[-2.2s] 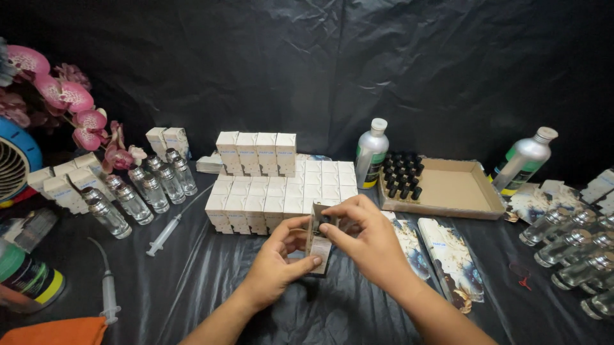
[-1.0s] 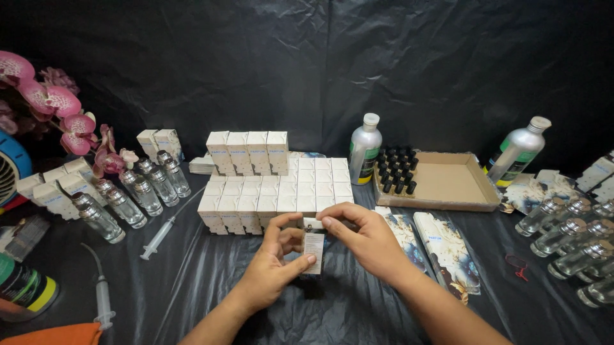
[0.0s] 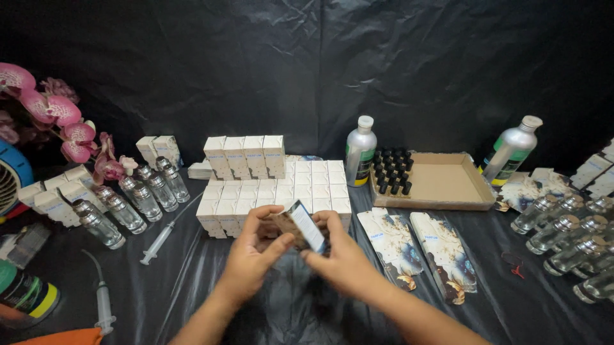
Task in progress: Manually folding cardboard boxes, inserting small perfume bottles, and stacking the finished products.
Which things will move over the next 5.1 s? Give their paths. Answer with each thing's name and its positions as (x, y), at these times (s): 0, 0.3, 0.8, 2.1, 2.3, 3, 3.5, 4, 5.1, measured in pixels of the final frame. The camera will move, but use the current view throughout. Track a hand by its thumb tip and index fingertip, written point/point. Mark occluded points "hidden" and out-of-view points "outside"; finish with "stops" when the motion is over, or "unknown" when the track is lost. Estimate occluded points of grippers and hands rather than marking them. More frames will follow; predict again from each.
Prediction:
small white marble-patterned perfume box: (302, 228) (304, 236) (314, 199) (297, 157) stops
left hand: (289, 239)/(282, 212) (286, 251)/(277, 240) (294, 210)/(290, 199) (296, 152)/(302, 142) (294, 152)/(302, 142) (293, 153)/(302, 140) (296, 153)/(302, 142) (297, 152)/(303, 141) (297, 157)/(301, 132)
right hand: (305, 254)/(310, 223) (322, 233)/(305, 222) (355, 193)/(339, 196) (359, 250)/(370, 249) stops

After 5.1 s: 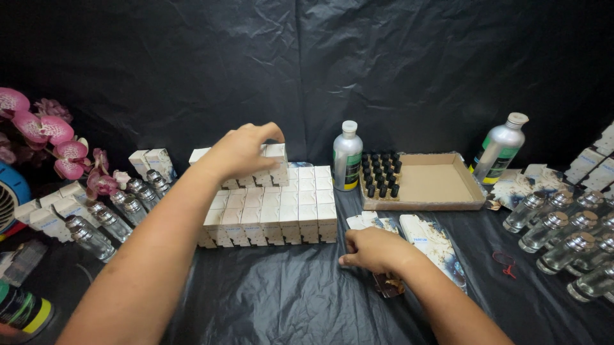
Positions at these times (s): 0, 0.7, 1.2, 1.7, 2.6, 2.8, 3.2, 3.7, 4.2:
left hand: (275, 166)/(280, 142) (260, 167)/(265, 145) (262, 167)/(264, 143) (260, 165)/(261, 139) (279, 169)/(280, 141) (278, 167)/(280, 142) (279, 168)/(281, 142) (277, 171)/(280, 133) (258, 172)/(267, 134)

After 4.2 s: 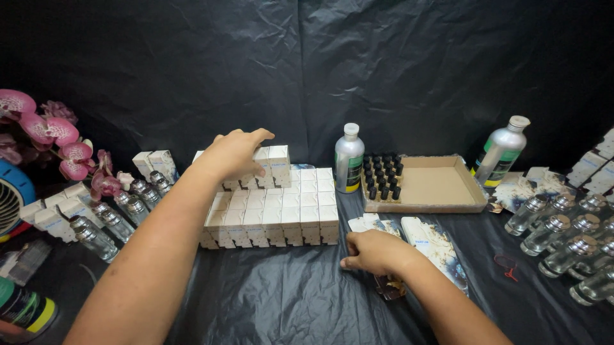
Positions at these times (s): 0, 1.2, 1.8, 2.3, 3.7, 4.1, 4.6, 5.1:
left hand: (260, 174)/(269, 136) (241, 172)/(245, 150) (241, 172)/(245, 150) (226, 174)/(231, 149) (224, 174)/(233, 151) (224, 172)/(233, 149) (205, 180)/(213, 152) (205, 179)/(214, 152)

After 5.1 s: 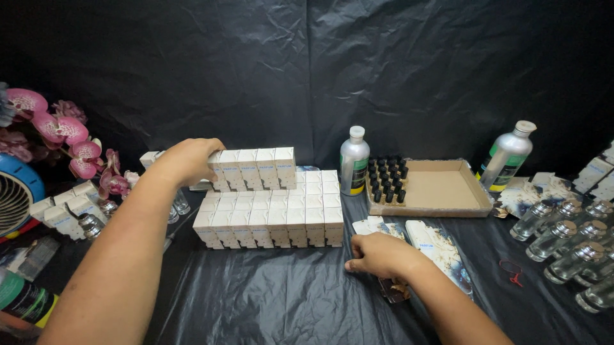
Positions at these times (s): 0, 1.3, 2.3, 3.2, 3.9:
marble-patterned folding perfume carton: (440, 252) (440, 252) (443, 253) (311, 247) (314, 257)
left hand: (213, 179)/(222, 152) (277, 231)/(277, 213) (312, 286)/(313, 282) (293, 254)/(300, 234) (323, 289)/(324, 287)
right hand: (349, 265)/(361, 261) (373, 260)/(385, 228) (391, 248)/(392, 215) (328, 241)/(330, 237) (310, 238)/(328, 232)

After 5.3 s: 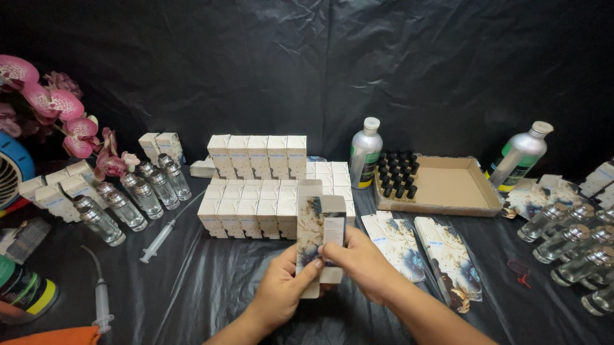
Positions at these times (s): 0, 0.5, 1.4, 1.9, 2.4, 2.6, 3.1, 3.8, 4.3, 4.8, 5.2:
marble-patterned folding perfume carton: (319, 235) (326, 240) (318, 233) (330, 237) (307, 229) (315, 241) (341, 269) (335, 264) (324, 256) (320, 261) (326, 275)
left hand: (321, 263)/(325, 257) (326, 268)/(331, 257) (320, 261)/(326, 251) (319, 265)/(312, 258) (285, 234)/(287, 230) (302, 247)/(304, 242) (321, 263)/(314, 275) (311, 256)/(310, 250) (314, 264)/(304, 254) (314, 268)/(303, 220) (320, 276)/(322, 242)
right hand: (324, 251)/(313, 242) (328, 239)/(323, 224) (320, 255)/(314, 248) (340, 227)/(346, 218) (326, 254)/(319, 229) (330, 256)/(317, 230) (329, 257)/(314, 233) (323, 237)/(316, 223) (331, 223)/(325, 198) (319, 247)/(311, 231) (327, 231)/(322, 198)

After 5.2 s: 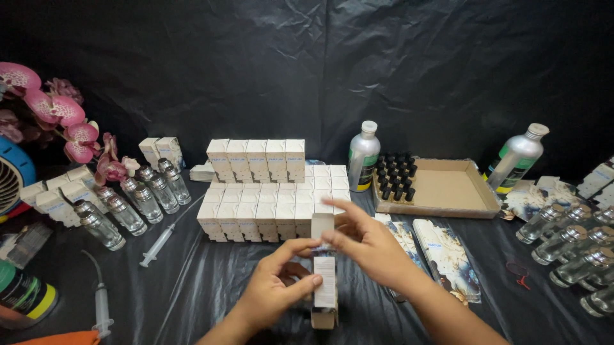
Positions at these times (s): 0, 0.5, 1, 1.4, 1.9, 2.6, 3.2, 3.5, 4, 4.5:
marble-patterned folding perfume carton: (324, 278) (332, 285) (331, 285) (329, 285) (328, 285) (331, 288) (327, 287) stops
left hand: (319, 280)/(320, 245) (327, 290)/(328, 256) (327, 290)/(328, 255) (323, 289)/(326, 253) (323, 287)/(325, 253) (326, 292)/(329, 256) (321, 287)/(324, 252) (319, 285)/(322, 250) (319, 284)/(319, 249) (315, 280)/(312, 249)
right hand: (325, 235)/(320, 202) (324, 233)/(323, 231) (325, 233)/(319, 228) (326, 233)/(323, 226) (334, 233)/(322, 226) (322, 238)/(324, 235) (332, 237)/(321, 228) (334, 238)/(319, 226) (331, 248)/(316, 240) (330, 249)/(316, 240)

